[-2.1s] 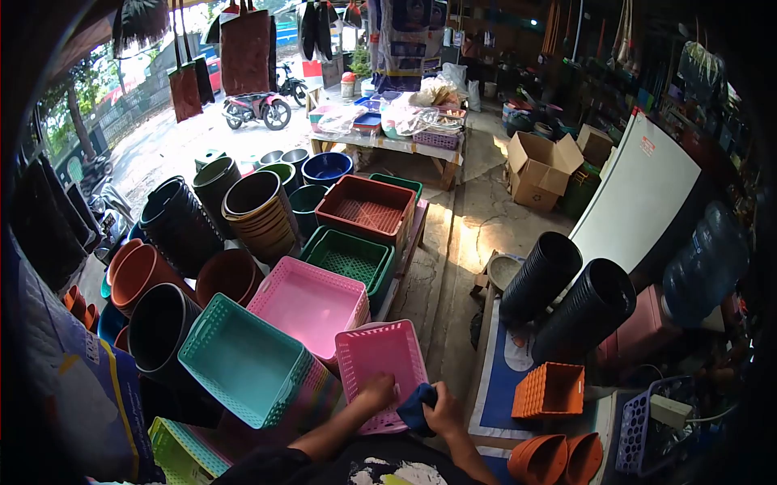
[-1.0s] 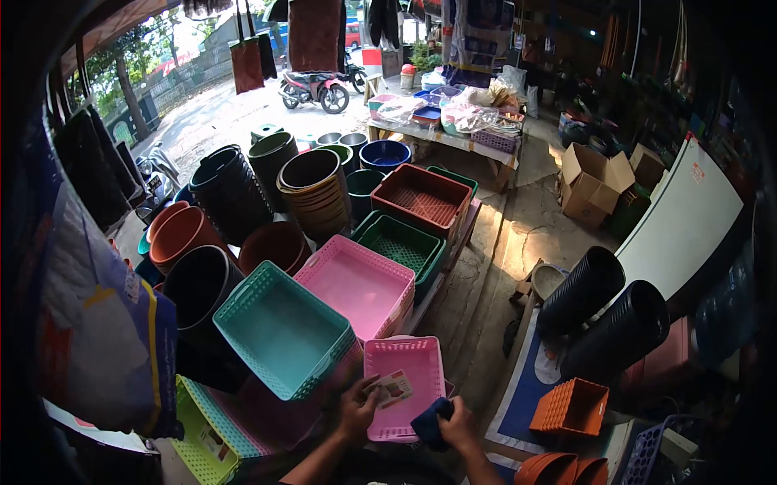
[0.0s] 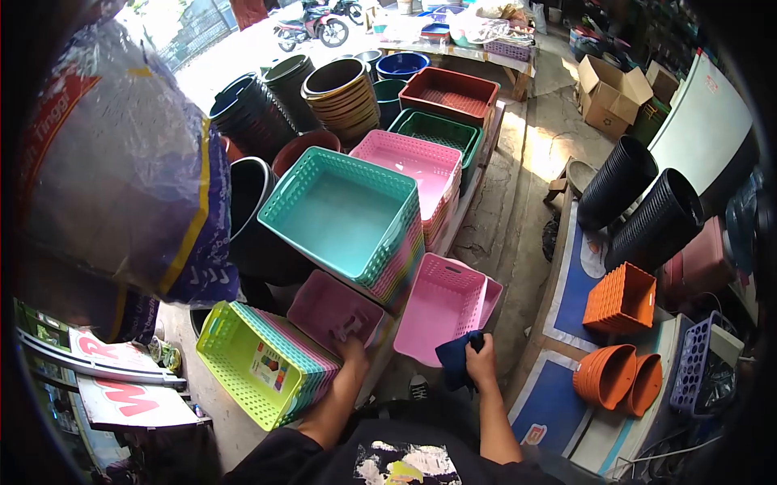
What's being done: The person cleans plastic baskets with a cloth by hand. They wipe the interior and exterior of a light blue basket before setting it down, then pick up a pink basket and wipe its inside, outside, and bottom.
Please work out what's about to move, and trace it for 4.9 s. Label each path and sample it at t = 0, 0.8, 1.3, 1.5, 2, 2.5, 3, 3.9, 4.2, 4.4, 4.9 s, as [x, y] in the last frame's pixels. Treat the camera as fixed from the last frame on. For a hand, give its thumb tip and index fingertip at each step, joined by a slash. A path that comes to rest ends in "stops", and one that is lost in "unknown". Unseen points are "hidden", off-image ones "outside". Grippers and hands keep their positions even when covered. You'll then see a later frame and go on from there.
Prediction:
dark blue cloth: [456, 360] [529, 324] [581, 206] [520, 217] [539, 182] [546, 196] [530, 231] [518, 217] [547, 212] [566, 196] [542, 180]
small pink plastic basket: [441, 310] [499, 283] [522, 241] [538, 221] [554, 206] [562, 211] [548, 198] [559, 204] [564, 230] [541, 235] [553, 225]
left hand: [350, 332]/[333, 322] [472, 291]/[479, 294] [500, 240]/[475, 225] [516, 228]/[491, 200] [529, 229]/[503, 181] [535, 233]/[508, 188] [523, 215]/[495, 173] [534, 221]/[510, 197] [527, 230]/[507, 201] [516, 234]/[499, 212] [528, 215]/[516, 204]
right hand: [470, 344]/[479, 340] [535, 314]/[547, 306] [581, 223]/[583, 204] [498, 251]/[499, 214] [510, 198]/[519, 167] [514, 226]/[526, 191] [510, 260]/[512, 226] [517, 231]/[506, 238] [553, 205]/[536, 203] [587, 206]/[562, 193] [544, 212]/[525, 177]

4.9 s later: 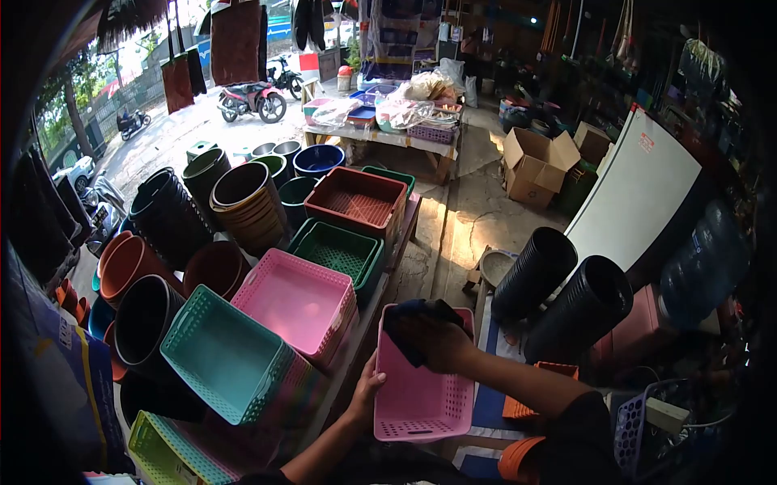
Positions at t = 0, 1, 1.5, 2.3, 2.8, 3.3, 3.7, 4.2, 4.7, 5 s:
dark blue cloth: [416, 325] [386, 406] [476, 338] [412, 354] [413, 341] [396, 344] [386, 368] [420, 373] [506, 345] [501, 353]
small pink plastic basket: [422, 376] [388, 362] [364, 351] [366, 367] [371, 366] [374, 370] [379, 351] [418, 345] [424, 354] [424, 386]
left hand: [387, 377]/[388, 351] [356, 380]/[343, 348] [327, 365]/[325, 342] [405, 420]/[408, 398] [380, 371]/[381, 353] [364, 357]/[379, 354] [347, 346]/[367, 342] [368, 356]/[395, 355] [359, 369]/[397, 368] [353, 375]/[379, 383]
right hand: [420, 355]/[395, 327] [379, 428]/[382, 415] [479, 362]/[471, 344] [417, 373]/[413, 347] [401, 390]/[403, 339] [378, 391]/[376, 343] [365, 418]/[367, 373] [392, 399]/[416, 365] [500, 357]/[481, 342] [500, 349]/[480, 351]

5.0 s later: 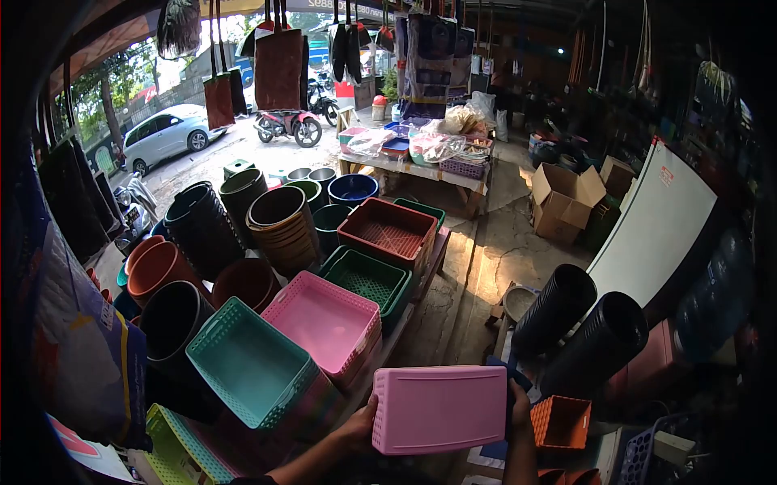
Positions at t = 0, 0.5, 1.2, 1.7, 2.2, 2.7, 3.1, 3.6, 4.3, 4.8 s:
dark blue cloth: [515, 383] [452, 390] [440, 387] [480, 377] [456, 397] [501, 389] [461, 408] [331, 471] outside [288, 472]
small pink plastic basket: [439, 410] [420, 423] [425, 406] [426, 393] [423, 380] [415, 402] [388, 435] outside outside [235, 437]
left hand: [373, 394]/[397, 405] [399, 413]/[402, 411] [395, 398]/[399, 399] [384, 385]/[396, 388] [364, 377]/[384, 379] [359, 397]/[372, 400] [348, 432]/[350, 423] outside/[268, 483] outside [272, 472]/[268, 463]
right hand: [515, 379]/[496, 380] [447, 397]/[450, 404] [435, 418]/[437, 378] [463, 399]/[487, 369] [439, 429]/[446, 395] [495, 402]/[493, 394] [459, 426]/[457, 411] outside/[335, 473] outside [284, 483]/[290, 465]

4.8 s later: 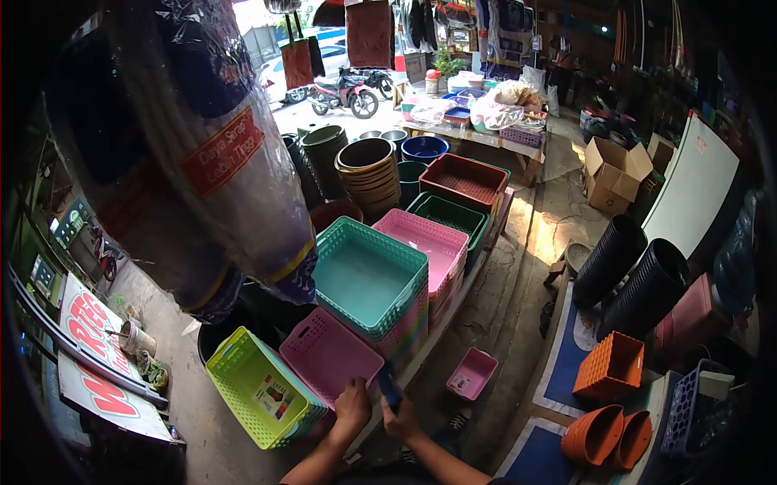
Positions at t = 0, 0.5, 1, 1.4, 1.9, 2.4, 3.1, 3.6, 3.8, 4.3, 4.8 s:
dark blue cloth: [388, 387] [370, 383] [391, 388] [468, 373] [502, 386] [477, 392] [482, 387] [507, 366] [516, 351] stops
small pink plastic basket: [471, 373] [471, 373] [471, 373] [471, 373] [471, 373] [475, 371] [480, 365] [500, 328] [495, 315] [488, 315] [487, 319]
printed paper label: [461, 383] [461, 383] [461, 383] [461, 383] [461, 383] [461, 383] [464, 377] [487, 346] [491, 336] [491, 334] [485, 340]
left hand: [364, 394]/[362, 384] [366, 389]/[358, 381] [378, 391]/[372, 379] [442, 389]/[438, 375] [461, 375]/[454, 365] [457, 379]/[450, 370] [459, 369]/[458, 364] [480, 341]/[486, 324] [493, 341]/[500, 324] [493, 344]/[496, 318] [491, 346]/[482, 334]
right hand: [384, 399]/[390, 379] [365, 391]/[373, 373] [388, 399]/[394, 383] [464, 379]/[463, 375] [507, 379]/[506, 386] [482, 388]/[484, 391] [487, 381]/[493, 380] [511, 356]/[519, 352] [517, 342]/[527, 331] stops

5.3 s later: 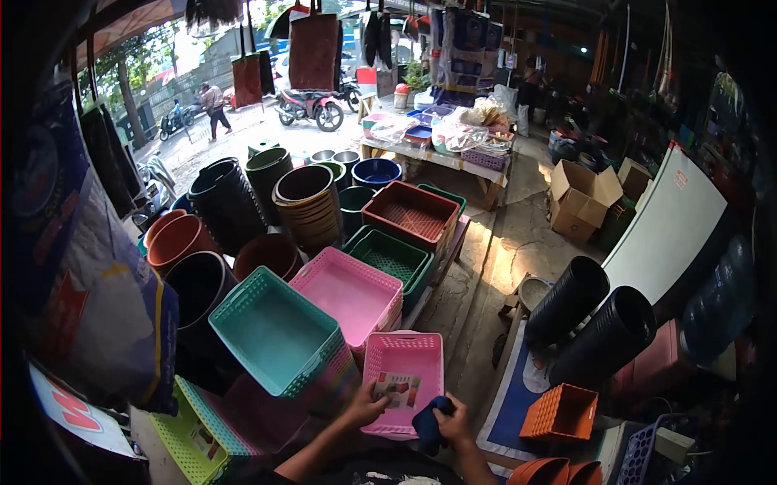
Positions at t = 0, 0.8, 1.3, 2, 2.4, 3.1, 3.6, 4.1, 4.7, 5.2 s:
dark blue cloth: [430, 424] [382, 461] [390, 461] [449, 431] [452, 350] [456, 321] [459, 346] [454, 380] [437, 400] [463, 367]
small pink plastic basket: [403, 382] [363, 425] [367, 424] [411, 393] [449, 371] [463, 348] [472, 360] [469, 360] [467, 354] [481, 369]
printed paper label: [397, 390] [279, 420] [272, 407] hidden hidden hidden hidden hidden hidden hidden
left hand: [390, 397]/[389, 387] [284, 431]/[280, 427] [316, 446]/[303, 433] [379, 397]/[382, 377] [419, 378]/[407, 348] [434, 368]/[418, 324] [441, 376]/[427, 332] [441, 383]/[424, 333] [438, 382]/[418, 339] [450, 388]/[436, 346]
right hand: [432, 410]/[443, 393] [388, 450]/[401, 435] [394, 449]/[404, 433] [460, 415]/[461, 405] [433, 382]/[449, 345] [426, 332]/[445, 304] [431, 375]/[445, 335] [438, 408]/[441, 379] [429, 394]/[417, 402] [465, 352]/[450, 356]

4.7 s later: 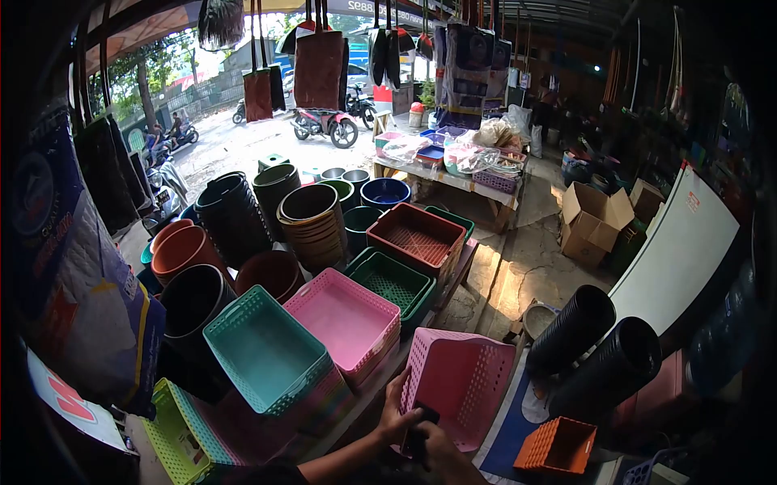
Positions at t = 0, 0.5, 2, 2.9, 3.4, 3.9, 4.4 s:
dark blue cloth: [421, 432] [449, 402] [459, 374] [414, 433] [484, 402] [475, 405] [488, 388]
small pink plastic basket: [455, 388] [469, 404] [447, 408] [439, 393] [436, 384] [434, 389] [430, 393]
left hand: [421, 415]/[406, 370] [433, 421]/[425, 378] [418, 400]/[418, 383] [412, 396]/[405, 370] [398, 389]/[402, 370] [439, 455]/[447, 430] [422, 414]/[429, 401]
right hand: [414, 425]/[401, 431] [452, 387]/[436, 390] [450, 399]/[439, 370] [415, 441]/[410, 437] [472, 413]/[477, 401] [463, 417]/[470, 408] [475, 410]/[498, 383]

